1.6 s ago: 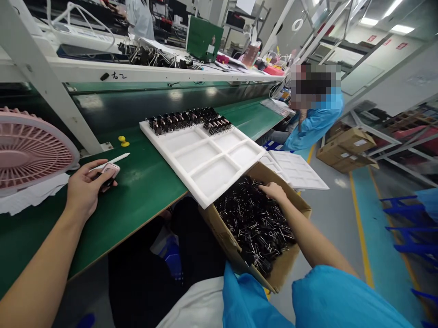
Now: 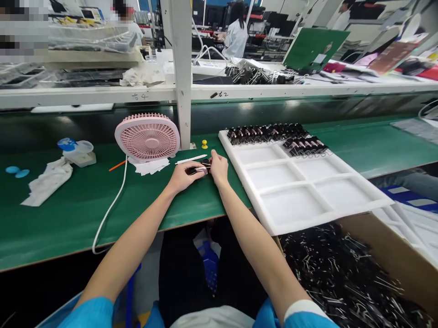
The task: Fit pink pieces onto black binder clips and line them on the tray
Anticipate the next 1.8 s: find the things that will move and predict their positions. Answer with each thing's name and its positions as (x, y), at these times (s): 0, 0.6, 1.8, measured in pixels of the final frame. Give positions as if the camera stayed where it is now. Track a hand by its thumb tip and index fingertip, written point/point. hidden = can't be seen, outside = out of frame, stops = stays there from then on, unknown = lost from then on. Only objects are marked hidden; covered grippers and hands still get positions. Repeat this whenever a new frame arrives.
pink square piece: (205, 167) (200, 169) (282, 150)
black binder clip: (194, 170) (189, 170) (275, 155)
black binder clip: (209, 165) (206, 170) (290, 146)
left hand: (204, 173)/(203, 168) (203, 172)/(202, 165) (194, 157)/(196, 159)
right hand: (212, 147)/(208, 161) (214, 151)/(212, 164) (278, 146)/(276, 153)

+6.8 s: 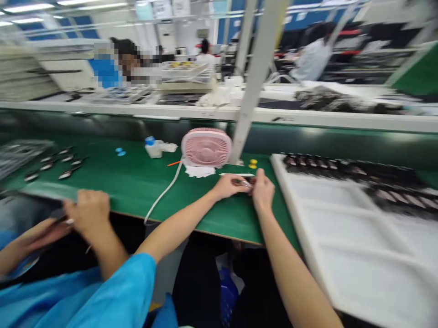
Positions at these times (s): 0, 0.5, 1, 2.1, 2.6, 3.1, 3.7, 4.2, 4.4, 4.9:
pink square piece: (246, 184) (244, 183) (242, 181) (246, 178) (249, 175) (243, 182) (244, 185) (249, 184) (248, 183) (249, 179)
black binder clip: (252, 185) (251, 184) (251, 184) (251, 181) (243, 184) (236, 191) (236, 193) (239, 190) (237, 188) (240, 179)
black binder clip: hidden hidden hidden hidden hidden hidden hidden (344, 223) (259, 184) (253, 176)
left hand: (253, 193)/(248, 186) (248, 187)/(244, 180) (250, 183)/(240, 180) (254, 184)/(243, 175) (257, 179)/(250, 170) (251, 185)/(245, 177) (252, 189)/(247, 180) (254, 183)/(252, 185) (252, 183)/(252, 181) (258, 181)/(250, 175)

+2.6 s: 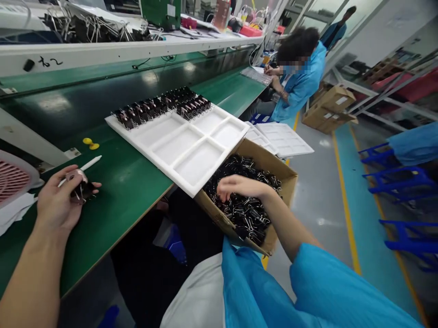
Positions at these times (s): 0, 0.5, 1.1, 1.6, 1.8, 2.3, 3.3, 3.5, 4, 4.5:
pink square piece: (79, 177) (82, 188) (87, 190) (88, 186) (85, 186) (87, 179) (90, 181) (92, 185) (95, 189) (91, 206)
black binder clip: (83, 190) (85, 205) (89, 206) (82, 203) (77, 203) (77, 189) (70, 191) (71, 192) (78, 195) (73, 206)
black binder clip: hidden hidden hidden (163, 157) (101, 175) (96, 170) (110, 178) (110, 179) (111, 184) (104, 206)
left hand: (90, 174)/(80, 168) (86, 187)/(85, 179) (94, 189)/(91, 180) (86, 183)/(97, 181) (82, 186)/(94, 178) (92, 175)/(92, 172) (92, 180)/(91, 178) (96, 185)/(96, 178) (102, 188)/(104, 180) (68, 176)/(85, 176)

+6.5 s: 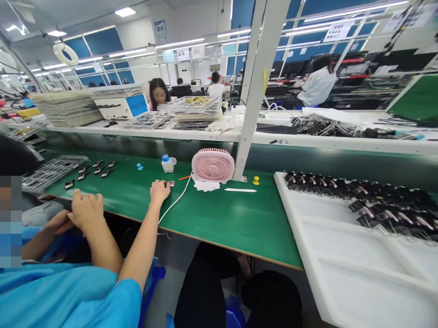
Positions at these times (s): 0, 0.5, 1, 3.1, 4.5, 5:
pink square piece: (170, 184) (171, 182) (254, 195) (255, 195) (252, 188) (259, 190)
black binder clip: hidden hidden hidden (263, 195) (259, 194) (254, 199)
left hand: (170, 182)/(168, 182) (175, 181)/(169, 181) (261, 202)/(256, 194) (259, 199)/(259, 196) (258, 193)/(253, 185) (266, 196)/(261, 187)

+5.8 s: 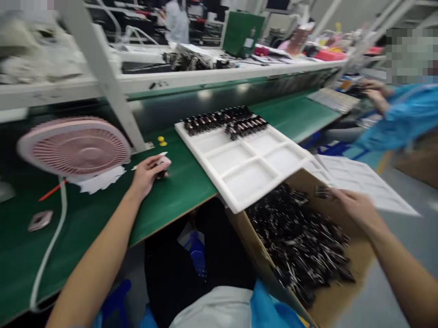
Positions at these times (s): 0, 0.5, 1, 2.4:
pink square piece: (164, 161) (161, 171) stops
black binder clip: (161, 173) (156, 182) (155, 173) (153, 172)
black binder clip: (322, 192) (170, 167) (173, 163) (171, 168)
left hand: (168, 164)/(164, 157) (164, 175)/(167, 167) (168, 173)/(166, 164) (166, 172)/(167, 164)
right hand: (326, 187)/(328, 199) (174, 163)/(177, 170) (174, 149)/(172, 161) (176, 148)/(174, 160)

